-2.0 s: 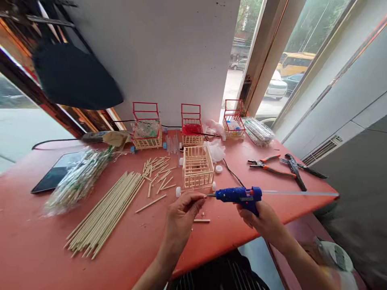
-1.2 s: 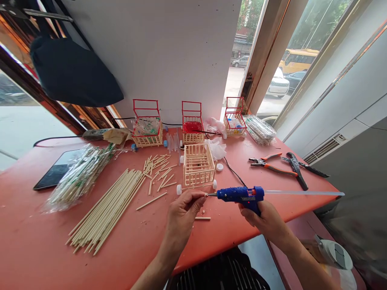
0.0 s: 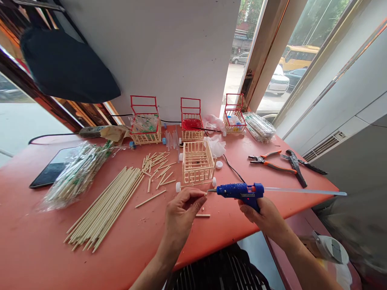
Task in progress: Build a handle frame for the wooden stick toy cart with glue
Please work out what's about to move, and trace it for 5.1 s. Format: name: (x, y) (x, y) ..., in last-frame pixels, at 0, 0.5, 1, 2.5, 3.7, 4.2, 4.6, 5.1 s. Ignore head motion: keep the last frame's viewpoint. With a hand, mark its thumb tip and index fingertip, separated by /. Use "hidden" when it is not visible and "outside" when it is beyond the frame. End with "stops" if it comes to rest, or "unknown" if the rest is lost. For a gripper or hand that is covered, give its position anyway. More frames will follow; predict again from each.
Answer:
blue hot glue gun: (242, 193) (241, 192) (242, 194) (244, 198) (247, 196) (286, 172) (298, 157) (284, 163)
short wooden stick: (205, 193) (204, 192) (204, 193) (205, 195) (206, 196) (187, 186) (175, 178) (211, 207)
left hand: (205, 197)/(205, 197) (205, 196)/(203, 195) (207, 196)/(204, 196) (204, 198)/(206, 199) (206, 201)/(207, 199) (187, 191)/(187, 188) (173, 183)/(171, 179) (209, 209)/(209, 208)
right hand: (238, 201)/(239, 206) (237, 203)/(238, 208) (237, 204)/(238, 206) (239, 207)/(238, 207) (240, 205)/(240, 206) (282, 185)/(271, 190) (294, 155)/(290, 161) (285, 156)/(281, 166)

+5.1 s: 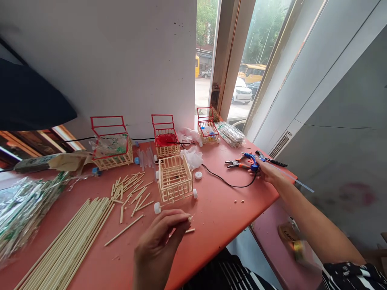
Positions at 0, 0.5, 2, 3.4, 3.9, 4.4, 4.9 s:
short wooden stick: (190, 218) (191, 212) (207, 206) (207, 211) (204, 206) (199, 206) (194, 206)
L-shaped wooden stick piece: (189, 231) (189, 231) (183, 233) (165, 234) (184, 233) (172, 230) (176, 226)
left hand: (188, 221)/(188, 220) (194, 213)/(186, 215) (175, 232)/(178, 241) (203, 225)/(204, 226) (177, 230)/(179, 241) (175, 220)/(182, 211) (182, 216)/(187, 206)
right hand: (253, 155)/(252, 164) (245, 169)/(248, 176) (205, 207)/(216, 207) (207, 212)/(207, 216) (205, 205)/(204, 209) (201, 205)/(200, 209) (197, 207)/(198, 211)

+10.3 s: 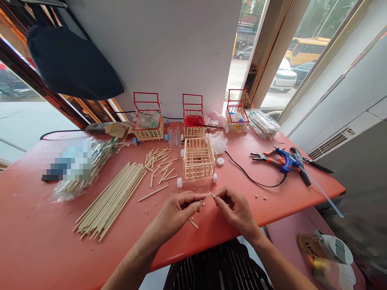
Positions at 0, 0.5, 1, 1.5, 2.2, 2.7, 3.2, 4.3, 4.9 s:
short wooden stick: (213, 195) (212, 194) (217, 161) (216, 160) (215, 169) (209, 188) stops
L-shaped wooden stick piece: (198, 207) (197, 203) (206, 161) (207, 157) (207, 167) (196, 192) stops
left hand: (202, 203)/(210, 196) (202, 199)/(210, 195) (204, 160)/(208, 161) (205, 158)/(209, 160) (205, 166)/(210, 169) (197, 192)/(206, 190) (198, 192)/(206, 191) (200, 192)/(202, 192) (201, 191)/(203, 191)
right hand: (216, 197)/(217, 204) (213, 196)/(214, 202) (217, 164)/(219, 170) (216, 162)/(218, 169) (217, 171)/(218, 177) (213, 190)/(213, 194) (212, 190)/(211, 195) (211, 189)/(210, 197) (208, 191)/(209, 198)

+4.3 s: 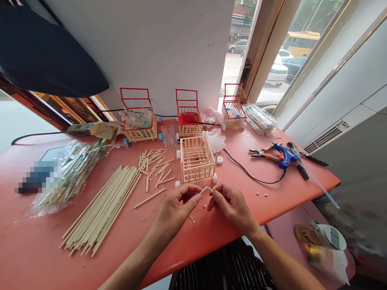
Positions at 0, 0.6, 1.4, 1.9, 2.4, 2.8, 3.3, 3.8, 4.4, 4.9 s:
left hand: (201, 194)/(203, 193) (202, 193)/(204, 193) (203, 196)/(203, 196) (202, 197)/(203, 197) (201, 195)/(204, 194) (201, 196)/(204, 195) (202, 196)/(206, 196) (201, 197)/(206, 196) (198, 195)/(205, 194) (193, 195)/(203, 196)

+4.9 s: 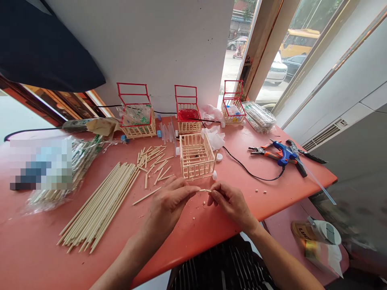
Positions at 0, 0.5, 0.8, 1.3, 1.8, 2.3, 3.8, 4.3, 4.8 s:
L-shaped wooden stick piece: (201, 190) (201, 192) (201, 193) (203, 190) (202, 190) (203, 191) (203, 188) (203, 194) (198, 200)
left hand: (193, 191)/(203, 192) (193, 191)/(202, 193) (194, 193)/(202, 193) (198, 191)/(203, 192) (200, 191)/(203, 192) (201, 192)/(204, 193) (198, 192)/(204, 192) (202, 196)/(208, 195) (202, 196)/(207, 195)
right hand: (211, 191)/(210, 199) (211, 192)/(210, 199) (211, 193)/(210, 200) (212, 191)/(213, 200) (212, 192)/(213, 201) (212, 192)/(212, 201) (211, 194)/(207, 190) (209, 194)/(209, 199) (207, 197)/(208, 203)

